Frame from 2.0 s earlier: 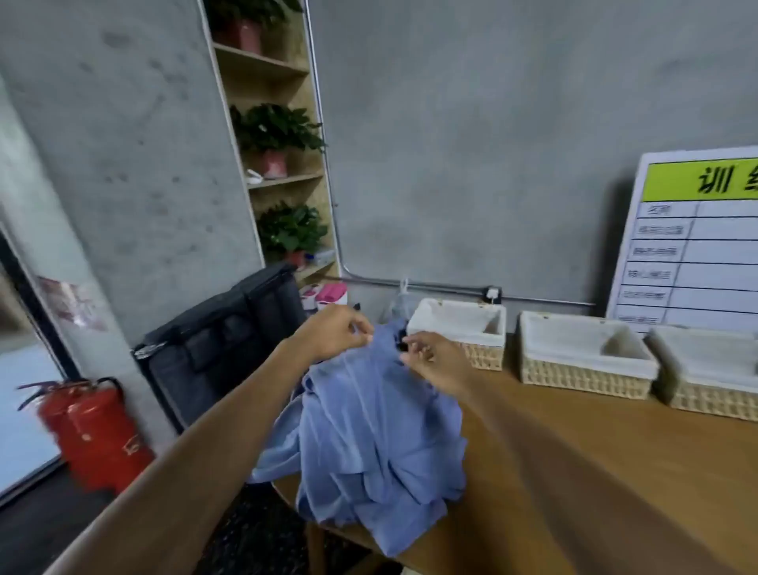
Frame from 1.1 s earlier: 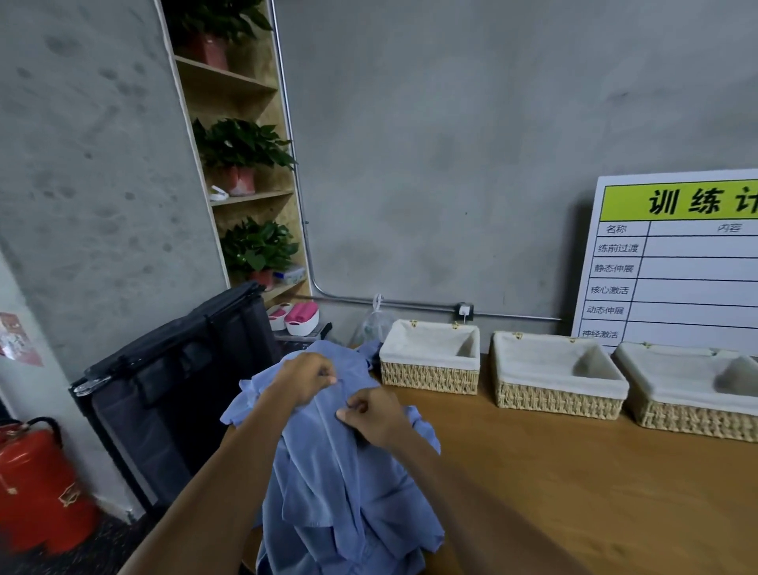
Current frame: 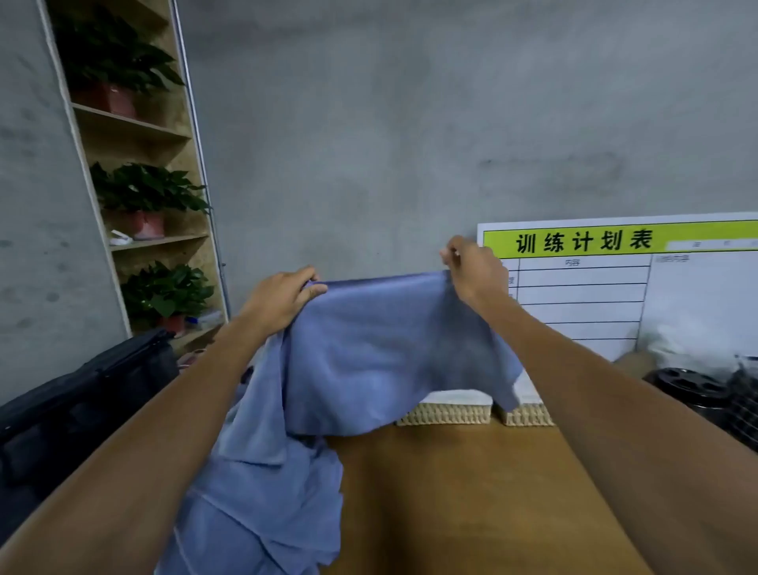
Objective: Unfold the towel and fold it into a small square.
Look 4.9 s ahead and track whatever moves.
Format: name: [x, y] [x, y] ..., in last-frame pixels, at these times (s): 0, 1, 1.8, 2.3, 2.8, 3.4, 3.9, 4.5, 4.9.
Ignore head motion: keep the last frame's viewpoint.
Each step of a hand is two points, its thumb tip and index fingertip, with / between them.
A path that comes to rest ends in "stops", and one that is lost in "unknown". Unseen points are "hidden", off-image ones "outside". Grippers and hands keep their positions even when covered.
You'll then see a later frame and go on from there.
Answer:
blue towel: [373, 350] [451, 386] [475, 360] [520, 426] [496, 532] [492, 520] [484, 514] [497, 520] [490, 520]
left hand: [325, 284]/[313, 290] [362, 326]/[362, 330] [353, 259]/[359, 264] [394, 307]/[387, 316] [405, 433]/[408, 427] [407, 479]/[395, 460] [412, 486]/[400, 461] [398, 474]/[387, 455] [400, 485]/[382, 454]
right hand: [447, 248]/[451, 259] [531, 288]/[577, 309] [602, 260]/[656, 298] [630, 308]/[685, 339] [546, 447]/[568, 448] [521, 470]/[517, 456] [528, 467]/[521, 450] [552, 473]/[544, 453] [531, 475]/[524, 453]

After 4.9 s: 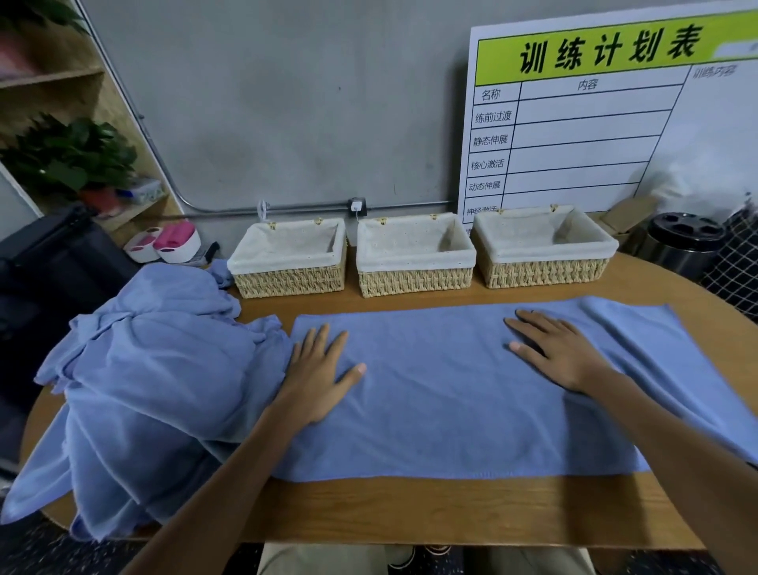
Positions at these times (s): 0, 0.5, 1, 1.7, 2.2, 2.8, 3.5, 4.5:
blue towel: [464, 389] [473, 391] [473, 390] [491, 389] [501, 382] [503, 385] [485, 392] [487, 395]
left hand: [361, 366]/[345, 330] [383, 389]/[370, 347] [390, 371]/[372, 333] [453, 339]/[435, 305] [555, 361]/[532, 324] [503, 332]/[479, 302] [440, 335]/[430, 316] [379, 314]/[382, 319]
right hand: [515, 342]/[508, 317] [528, 341]/[520, 316] [526, 339]/[520, 318] [634, 309]/[614, 304] [657, 304]/[631, 302] [666, 341]/[647, 309] [574, 347]/[565, 320] [567, 308]/[568, 309]

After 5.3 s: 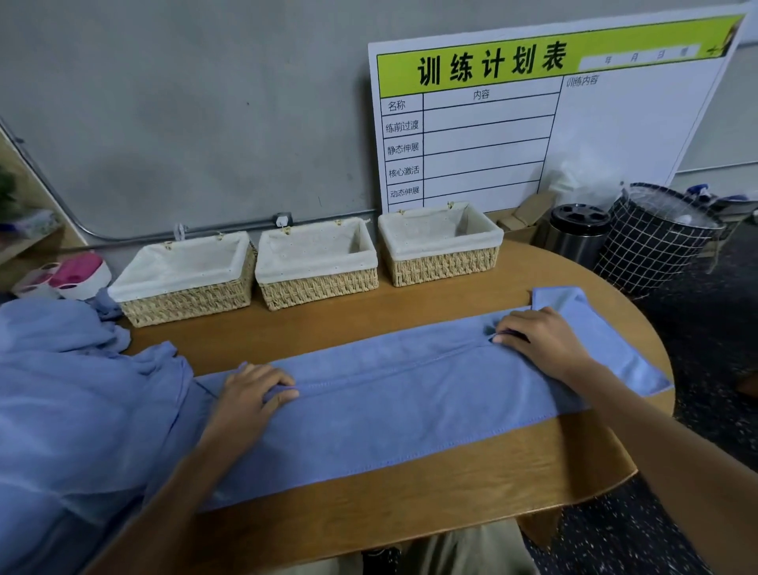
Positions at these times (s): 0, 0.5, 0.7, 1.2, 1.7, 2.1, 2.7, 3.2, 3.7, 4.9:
blue towel: [397, 391] [389, 387] [388, 386] [394, 392] [399, 392] [402, 395] [413, 392] [424, 386] [419, 382] [414, 380]
left hand: [295, 385]/[290, 393] [268, 374]/[270, 377] [275, 403]/[275, 404] [278, 433]/[278, 426] [271, 443]/[277, 438] [273, 459]/[279, 456] [256, 472]/[266, 455] [277, 413]/[265, 373] [261, 422]/[247, 373] [303, 415]/[279, 368]
right hand: [497, 333]/[502, 339] [504, 320]/[508, 327] [517, 357]/[513, 362] [536, 381]/[531, 378] [559, 383]/[553, 387] [554, 391]/[559, 391] [319, 401]/[314, 370] [321, 402]/[313, 369] [335, 386]/[330, 352] [453, 365]/[442, 331]

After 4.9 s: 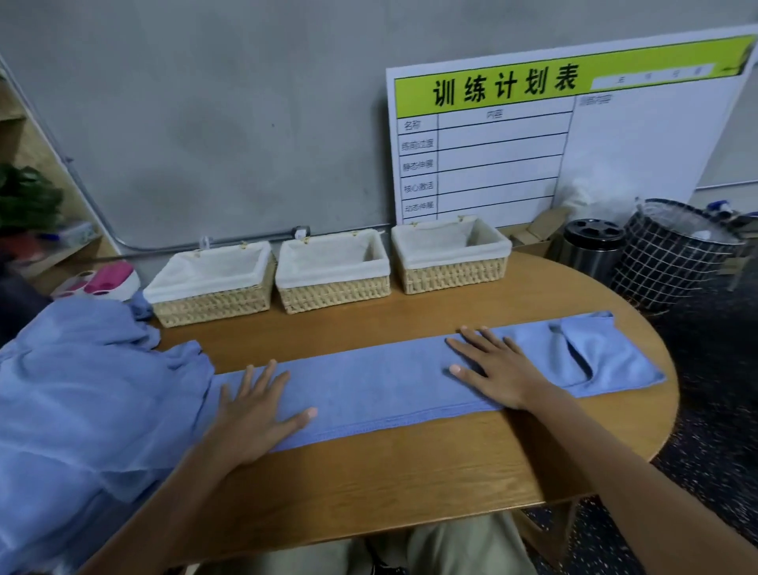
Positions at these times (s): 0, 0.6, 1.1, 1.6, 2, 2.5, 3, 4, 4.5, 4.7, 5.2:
blue towel: [420, 379] [379, 389] [411, 381] [415, 376] [422, 376] [432, 378] [435, 381] [301, 395] [336, 392] [363, 381] [370, 381]
left hand: [315, 407]/[294, 367] [584, 368]/[556, 343] [615, 372]/[610, 376] [617, 377]/[621, 370] [605, 326]/[602, 309] [617, 310]/[619, 302] [575, 271]/[581, 263] [197, 294]/[237, 326] [317, 380]/[311, 349] [351, 377]/[340, 342] [321, 383]/[305, 346]
right hand: [457, 365]/[449, 335] [594, 336]/[584, 324] [653, 364]/[647, 358] [607, 345]/[604, 341] [624, 343]/[623, 336] [626, 348]/[667, 362] [615, 306]/[626, 322] [191, 395]/[195, 405] [337, 374]/[340, 349] [375, 363]/[379, 336] [432, 355]/[450, 332]

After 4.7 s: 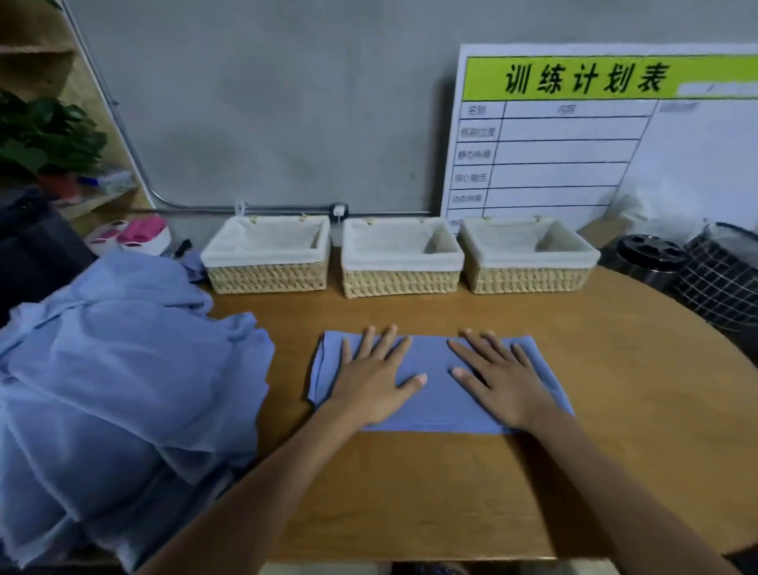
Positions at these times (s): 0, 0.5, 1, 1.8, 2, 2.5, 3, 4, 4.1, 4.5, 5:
blue towel: [436, 383] [441, 384] [472, 383] [492, 377] [478, 379] [444, 379] [442, 391] [432, 392] [431, 390] [415, 376] [406, 353]
left hand: [423, 378]/[409, 337] [393, 380]/[370, 335] [548, 331]/[549, 311] [539, 295]/[549, 282] [482, 284]/[507, 265] [389, 277]/[414, 310] [466, 369]/[452, 340] [425, 380]/[389, 367] [419, 348]/[384, 366] [421, 317]/[419, 310] [389, 300]/[388, 297]
right hand: [459, 368]/[453, 337] [514, 366]/[530, 343] [573, 364]/[587, 374] [602, 346]/[622, 309] [542, 340]/[556, 299] [418, 398]/[415, 358] [459, 356]/[449, 342] [457, 369]/[477, 357] [452, 363]/[466, 357] [430, 337]/[431, 329] [433, 318]/[437, 299]

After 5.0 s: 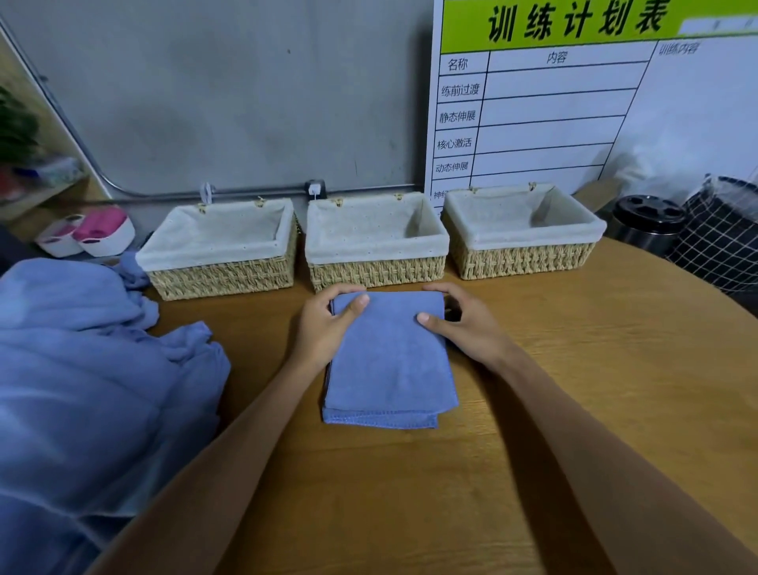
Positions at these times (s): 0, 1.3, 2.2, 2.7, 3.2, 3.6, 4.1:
blue towel: [388, 358] [403, 400] [399, 393] [401, 379] [391, 373] [369, 318] [362, 313]
left hand: [365, 297]/[365, 293] [374, 402]/[375, 378] [387, 359]/[367, 324] [391, 329]/[369, 298] [360, 339]/[331, 306] [348, 293]/[288, 275] [343, 287]/[288, 273]
right hand: [418, 316]/[422, 291] [463, 377]/[455, 365] [416, 339]/[424, 335] [410, 332]/[419, 336] [423, 328]/[432, 319] [396, 290]/[425, 287] [392, 281]/[413, 298]

